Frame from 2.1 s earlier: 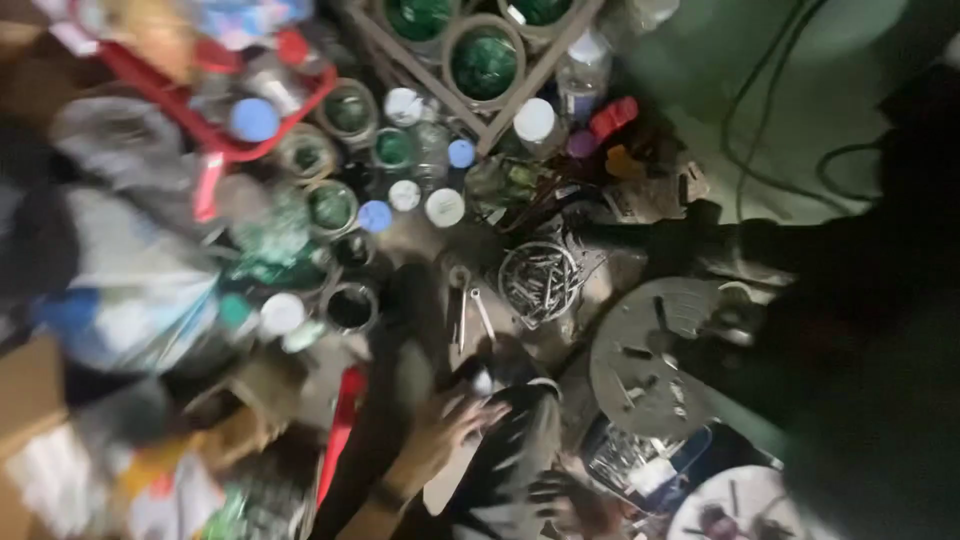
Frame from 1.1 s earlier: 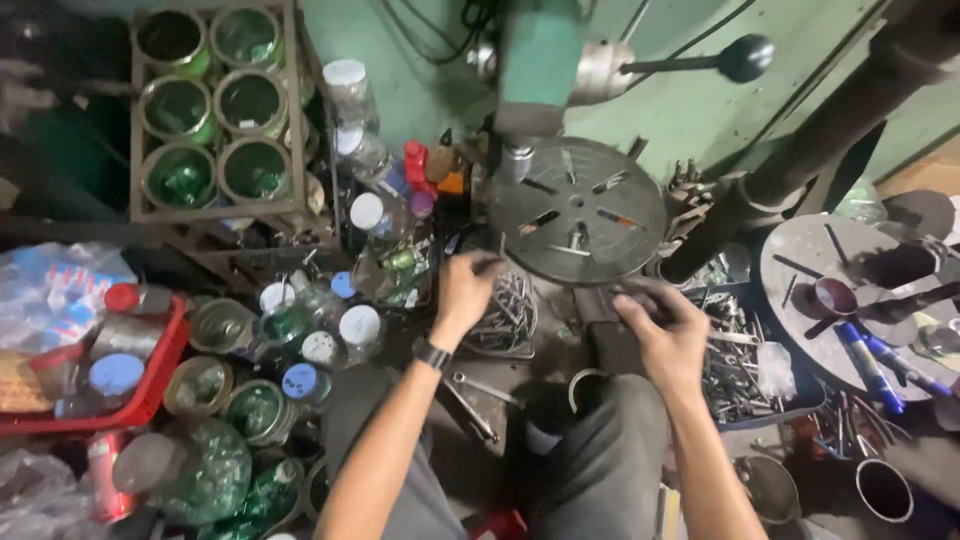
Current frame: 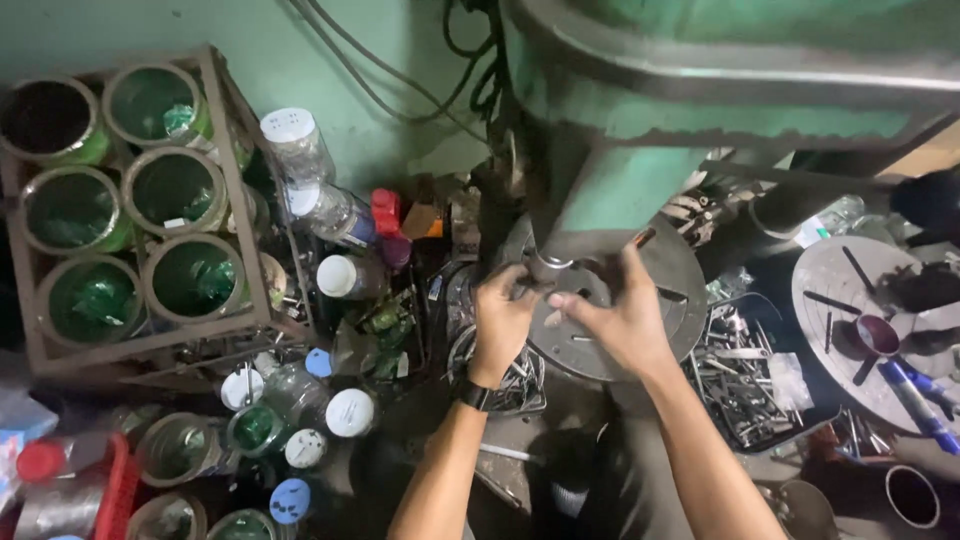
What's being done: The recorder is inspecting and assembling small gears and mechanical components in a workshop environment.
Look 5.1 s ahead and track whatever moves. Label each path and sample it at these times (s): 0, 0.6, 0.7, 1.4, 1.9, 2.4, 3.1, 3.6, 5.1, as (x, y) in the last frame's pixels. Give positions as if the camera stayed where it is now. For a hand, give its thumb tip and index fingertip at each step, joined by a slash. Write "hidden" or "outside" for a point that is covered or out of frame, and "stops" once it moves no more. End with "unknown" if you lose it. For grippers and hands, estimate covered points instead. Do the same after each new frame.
short dark drill bit: (537, 289) (526, 286) (515, 290) (512, 283) (506, 288) hidden hidden hidden hidden
left hand: (542, 288)/(540, 277) (532, 283)/(519, 245) (534, 286)/(517, 249) (536, 284)/(514, 261) (528, 287)/(509, 265) (477, 121)/(478, 120) (469, 161)/(453, 130) (591, 271)/(569, 247) (476, 244)/(485, 237)
right hand: (555, 295)/(594, 239) (547, 296)/(565, 254) (578, 267)/(593, 237) (575, 264)/(589, 239) (583, 255)/(597, 238) (508, 296)/(518, 244) (536, 296)/(534, 256) (631, 353)/(610, 332) (645, 316)/(652, 280)

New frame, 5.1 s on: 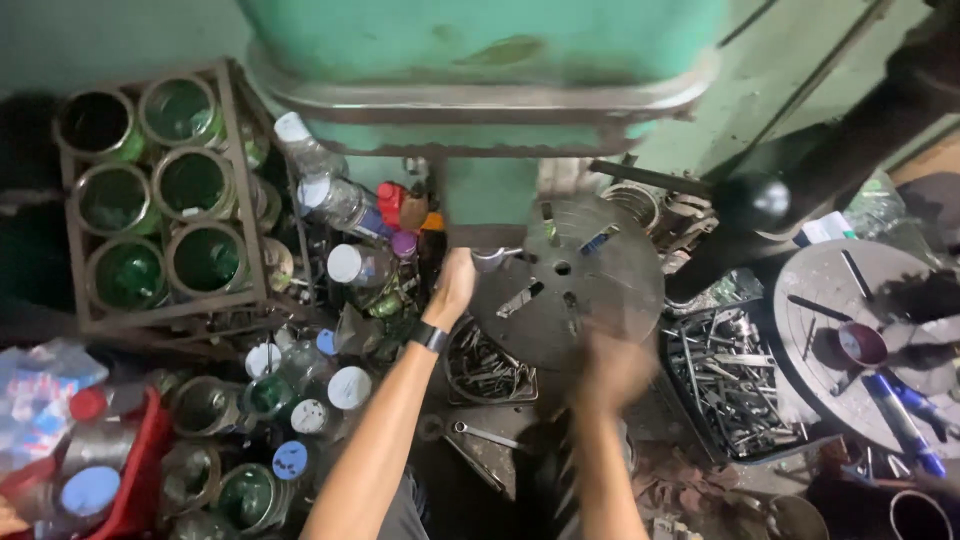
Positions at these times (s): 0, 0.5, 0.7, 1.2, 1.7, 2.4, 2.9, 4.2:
steel locking pliers: (474, 463) (474, 463) (474, 463) (474, 463) (474, 463) (474, 510) (492, 469) (452, 391)
round metal plate with gear: (430, 428) hidden hidden hidden hidden hidden hidden (449, 295)
left hand: (460, 239)/(474, 233) (480, 252)/(487, 236) (480, 248)/(491, 238) (475, 253)/(481, 251) (412, 358)/(407, 345) (359, 403)/(349, 390) (305, 442)/(300, 427) (467, 429)/(457, 427)
right hand: (588, 307)/(601, 272) (724, 305)/(700, 245) (639, 226)/(626, 204) (546, 224)/(537, 242) (745, 411)/(750, 402) (481, 537)/(487, 519) (482, 508)/(484, 498) outside/(481, 482)

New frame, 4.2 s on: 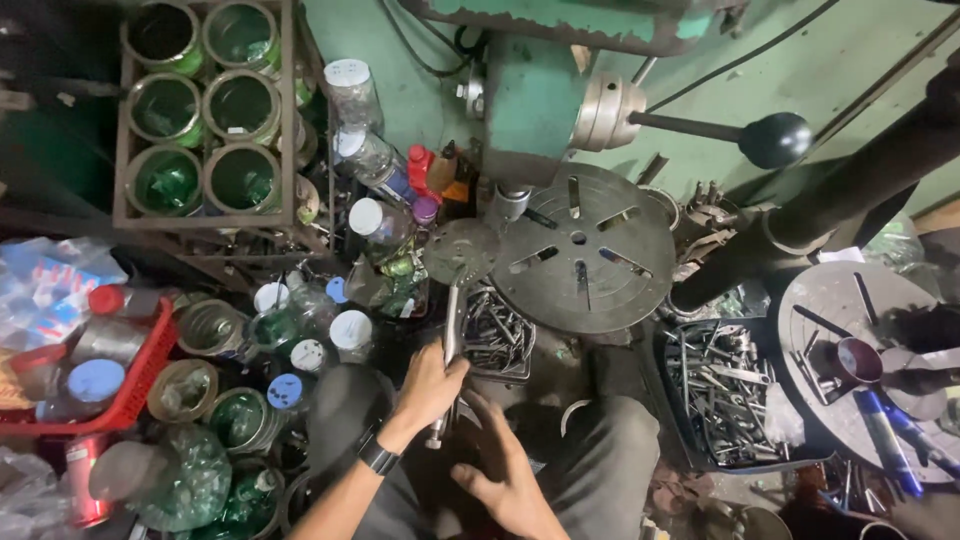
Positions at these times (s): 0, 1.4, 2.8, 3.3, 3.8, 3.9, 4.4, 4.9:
steel locking pliers: (451, 333) (466, 303) (472, 302) stops
round metal plate with gear: (462, 252) (491, 227) (507, 231) (511, 243) (507, 235) stops
drill press feed lever with black knob: (713, 131) (713, 131) (713, 131) (652, 134) (559, 140) (558, 145) (558, 153) (568, 165)
left hand: (463, 359)/(453, 357) (466, 322)/(457, 322) (461, 322)/(445, 331) (465, 334)/(443, 347) stops
right hand: (456, 474)/(470, 395) (462, 96)/(467, 90) (702, 288)/(705, 293) unknown

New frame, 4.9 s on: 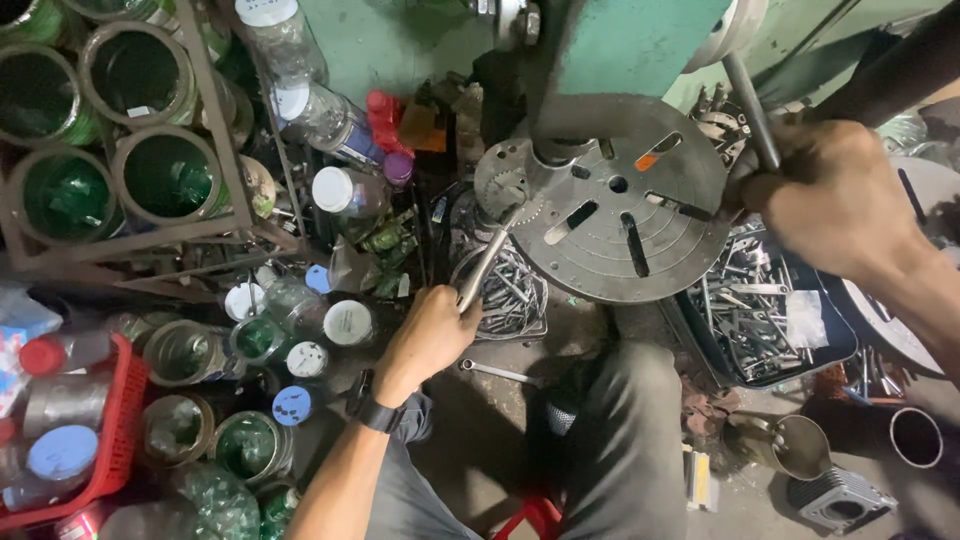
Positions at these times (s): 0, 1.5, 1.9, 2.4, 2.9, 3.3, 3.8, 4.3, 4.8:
drill press feed lever with black knob: (756, 123) (736, 131) (733, 134) stops
right hand: (753, 190)/(748, 178) (744, 194)/(744, 174) (747, 192)/(742, 177) (739, 196)/(733, 185) (739, 195)/(729, 179) (740, 199)/(741, 167) (740, 196)/(735, 170) (743, 197)/(719, 190) (737, 198)/(717, 185)

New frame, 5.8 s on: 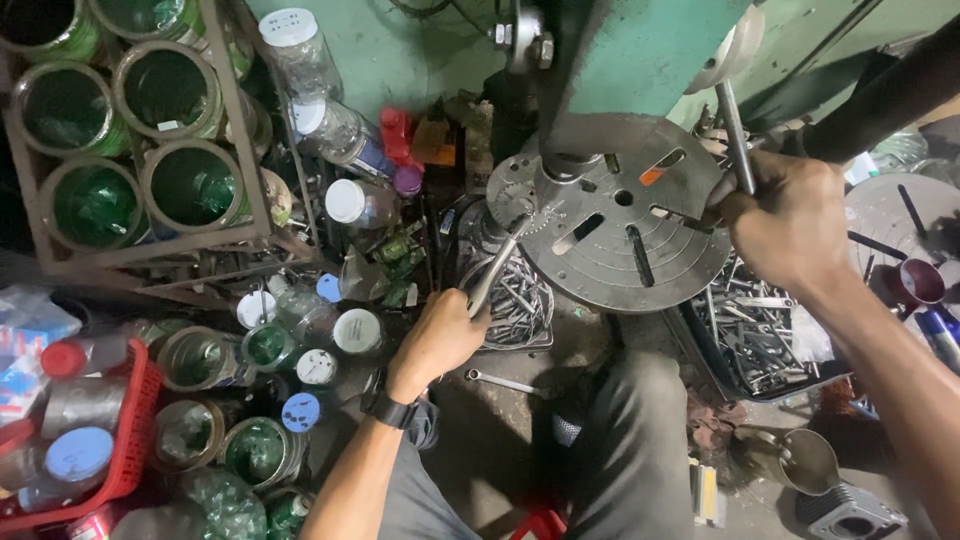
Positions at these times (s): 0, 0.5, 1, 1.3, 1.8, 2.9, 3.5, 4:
drill press feed lever with black knob: (737, 144) (734, 144) (734, 145) (734, 144) (734, 143) (737, 146) (751, 145) (878, 57)
right hand: (735, 203)/(716, 200) (729, 203)/(715, 190) (727, 200)/(713, 188) (729, 198)/(711, 192) (730, 196)/(711, 182) (731, 197)/(713, 186) (770, 189)/(771, 185) outside

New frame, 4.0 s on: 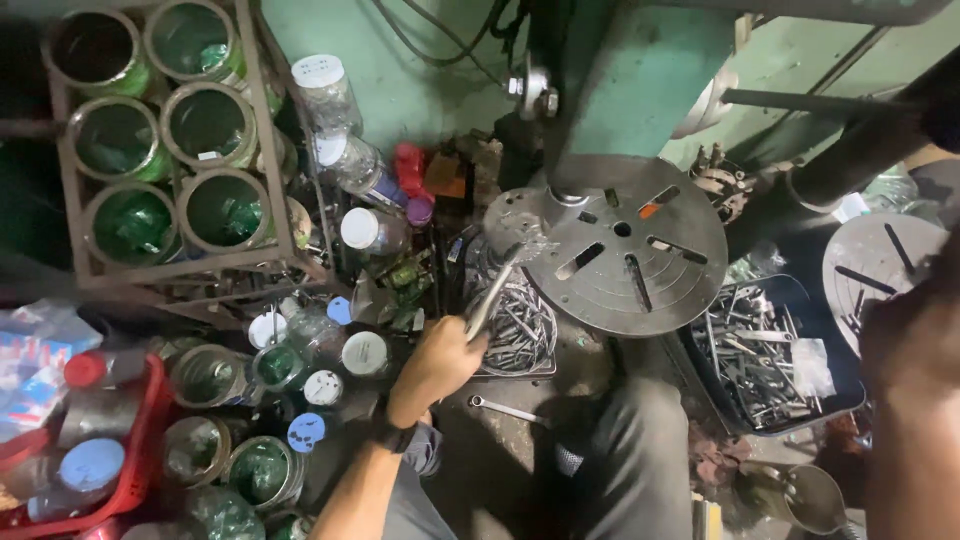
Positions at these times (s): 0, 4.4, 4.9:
steel locking pliers: (489, 300) hidden (451, 516)
round metal plate with gear: (521, 226) hidden (456, 379)
right hand: (918, 246)/(922, 226) (445, 83)/(450, 72) (457, 81)/(456, 65)

